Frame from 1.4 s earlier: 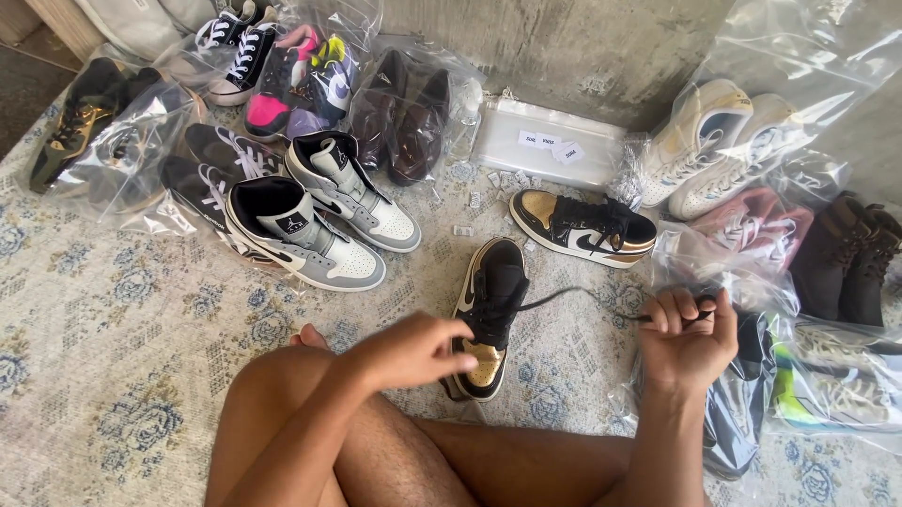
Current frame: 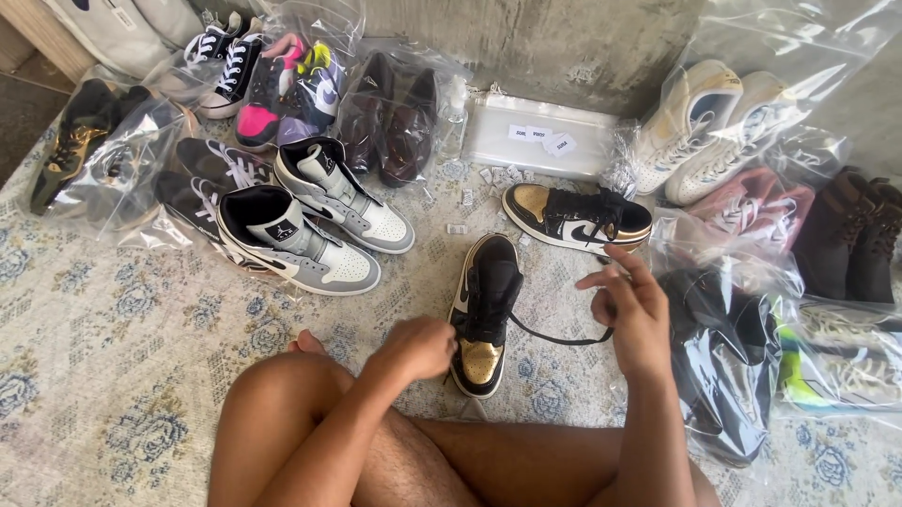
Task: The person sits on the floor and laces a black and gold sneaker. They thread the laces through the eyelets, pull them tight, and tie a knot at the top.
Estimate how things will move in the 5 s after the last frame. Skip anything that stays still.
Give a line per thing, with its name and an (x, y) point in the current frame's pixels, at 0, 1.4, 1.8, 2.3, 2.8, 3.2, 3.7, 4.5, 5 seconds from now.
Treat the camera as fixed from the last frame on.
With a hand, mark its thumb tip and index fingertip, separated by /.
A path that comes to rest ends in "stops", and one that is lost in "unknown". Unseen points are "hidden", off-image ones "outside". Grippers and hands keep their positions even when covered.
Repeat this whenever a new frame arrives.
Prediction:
black shoelace: (519, 324) (484, 301) (492, 302) stops
left hand: (443, 348)/(435, 362) (432, 275)/(449, 293) (467, 299)/(457, 254) (481, 298)/(486, 298) (486, 304)/(484, 304) (485, 303)/(484, 301) (489, 299)/(488, 295) (481, 298)/(482, 298) (484, 307)/(483, 299)
right hand: (615, 271)/(608, 247) (507, 265)/(504, 261) stops

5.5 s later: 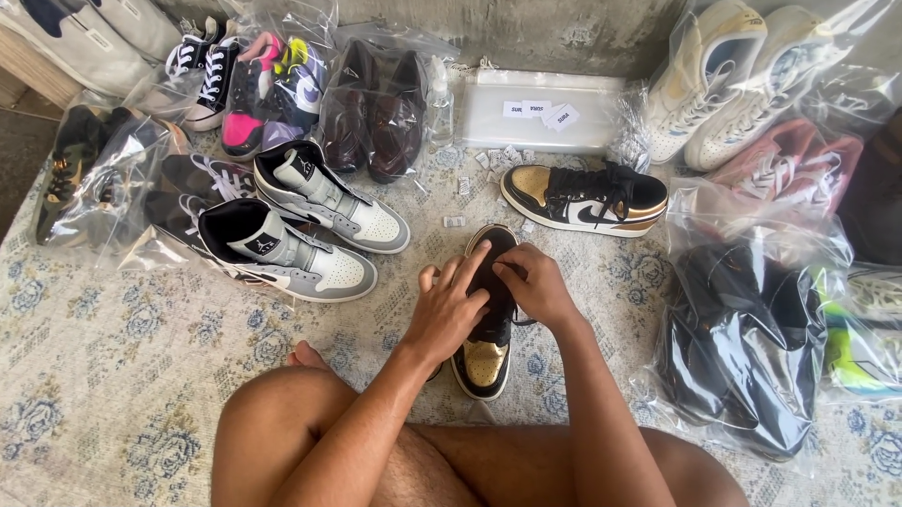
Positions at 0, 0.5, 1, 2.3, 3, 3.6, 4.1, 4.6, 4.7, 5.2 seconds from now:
black shoelace: (493, 310) (496, 308) (493, 315) (465, 314) (464, 311) (475, 321) (474, 323) (469, 311) (469, 311) (478, 313)
left hand: (482, 305)/(482, 299) (483, 309)/(484, 304) (481, 310)/(460, 293) (459, 273)/(463, 281) (400, 243)/(404, 250) (447, 289)/(455, 297) (452, 285)/(456, 293) (461, 283)/(457, 288) (462, 282)/(459, 288) (470, 281)/(457, 286)
right hand: (500, 268)/(498, 264) (500, 267)/(497, 264) (532, 255)/(538, 254) (493, 306)/(477, 280) (529, 348)/(507, 340) (526, 373)/(519, 375) (517, 358)/(512, 366) (479, 293)/(472, 279) stops

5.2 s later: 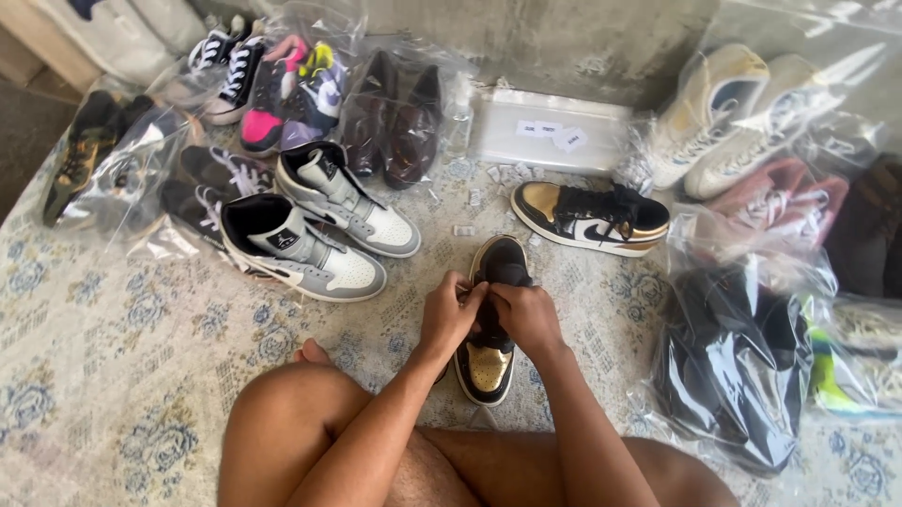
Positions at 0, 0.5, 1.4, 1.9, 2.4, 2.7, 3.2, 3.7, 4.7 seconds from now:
black shoelace: (490, 318) (497, 321) (501, 320) (498, 316) (495, 312) (495, 299) (501, 315) (496, 313) (520, 287)
left hand: (485, 286)/(471, 291) (485, 283)/(476, 286) (481, 284)/(478, 278) (479, 284)/(477, 282) (457, 272)/(460, 247) (444, 268)/(451, 233) (493, 306)/(495, 267) (488, 303)/(492, 283) (486, 307)/(484, 285)
right hand: (494, 294)/(487, 290) (502, 297)/(494, 292) (508, 295)/(499, 294) (528, 294)/(521, 289) (529, 289)/(526, 286) (530, 289)/(527, 288) (535, 289)/(529, 291) (552, 283)/(546, 283) (633, 281)/(628, 281)

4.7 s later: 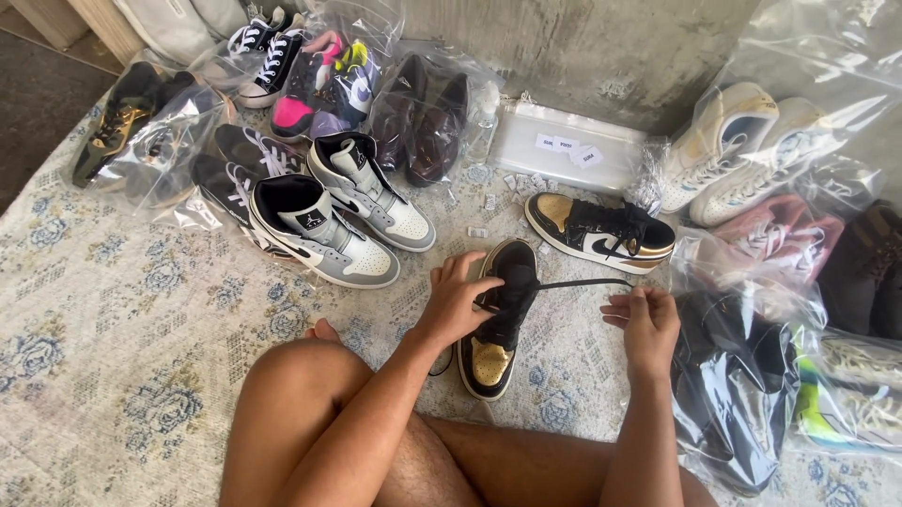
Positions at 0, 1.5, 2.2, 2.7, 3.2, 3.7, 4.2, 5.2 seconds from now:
black shoelace: (533, 289) (497, 311) (525, 298) (532, 300) (528, 305) (527, 304) (515, 307) (503, 315)
left hand: (499, 305)/(499, 284) (487, 297)/(491, 295) (488, 288)/(490, 292) (483, 292)/(499, 277) (491, 292)/(500, 272) (499, 299)/(504, 268) stops
right hand: (643, 292)/(638, 292) (511, 294)/(516, 292) (568, 304)/(569, 305) (577, 310)/(578, 311) (579, 324)/(579, 322) (580, 323)/(580, 325) (527, 319)/(550, 298) (513, 300)/(528, 304)

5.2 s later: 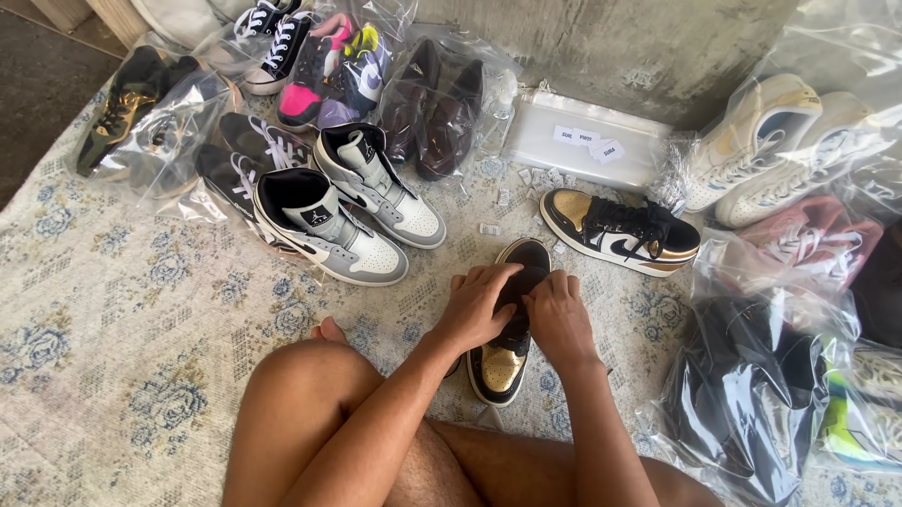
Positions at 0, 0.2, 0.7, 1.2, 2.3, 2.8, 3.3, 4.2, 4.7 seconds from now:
black shoelace: (514, 315) (516, 317) (519, 314) (520, 314) (539, 303) (508, 317) (468, 337) (524, 315) (545, 316)
left hand: (513, 306)/(518, 269) (511, 299)/(518, 269) (512, 299)/(518, 271) (513, 300)/(518, 270) (496, 322)/(489, 326) (531, 379)/(515, 391) (541, 378)/(538, 372) (504, 308)/(515, 290) (545, 314)/(546, 325)
right hand: (525, 301)/(541, 305) (525, 298)/(538, 305) (536, 299)/(544, 304) (535, 300)/(544, 305) (657, 327)/(635, 347) (553, 306)/(539, 324) (475, 292)/(473, 280) (564, 324)/(557, 320) (563, 316)/(557, 321)

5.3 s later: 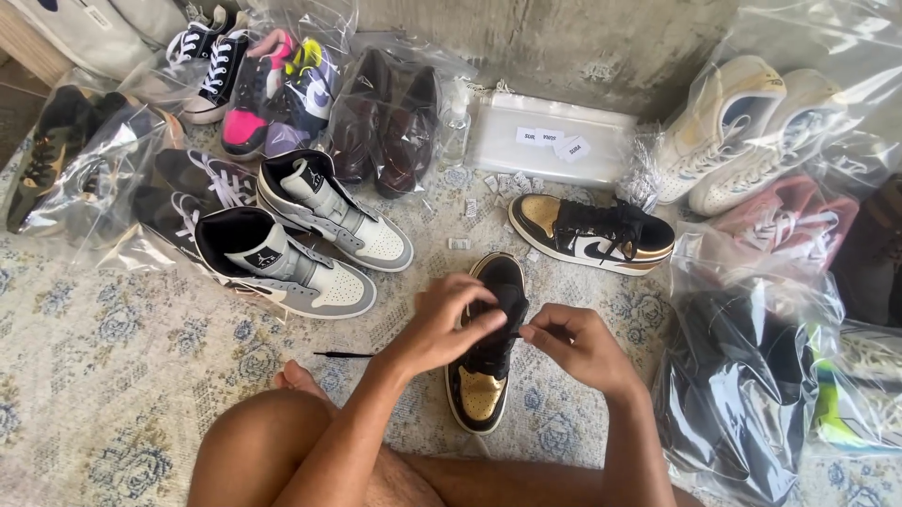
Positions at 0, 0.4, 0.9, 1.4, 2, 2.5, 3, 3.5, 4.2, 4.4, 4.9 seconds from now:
black shoelace: (502, 338) (509, 339) (513, 334) (484, 327) (500, 349) (486, 337) (481, 344) (493, 363) (502, 349) stops
left hand: (502, 318)/(493, 311) (504, 344)/(504, 351) (499, 340)/(500, 346) (419, 322)/(407, 326) (497, 354)/(500, 353) (480, 318)/(479, 324) (487, 325)/(481, 330) (500, 344)/(504, 342) (495, 334)/(505, 310) stops
right hand: (528, 334)/(530, 346) (525, 337)/(530, 350) (561, 333)/(566, 343) (576, 335)/(573, 343) (514, 348)/(512, 350) (504, 322)/(503, 289) (494, 319)/(496, 304) (522, 348)/(518, 333) (531, 335)/(537, 324) (529, 331)/(535, 321) (527, 329)/(532, 320)

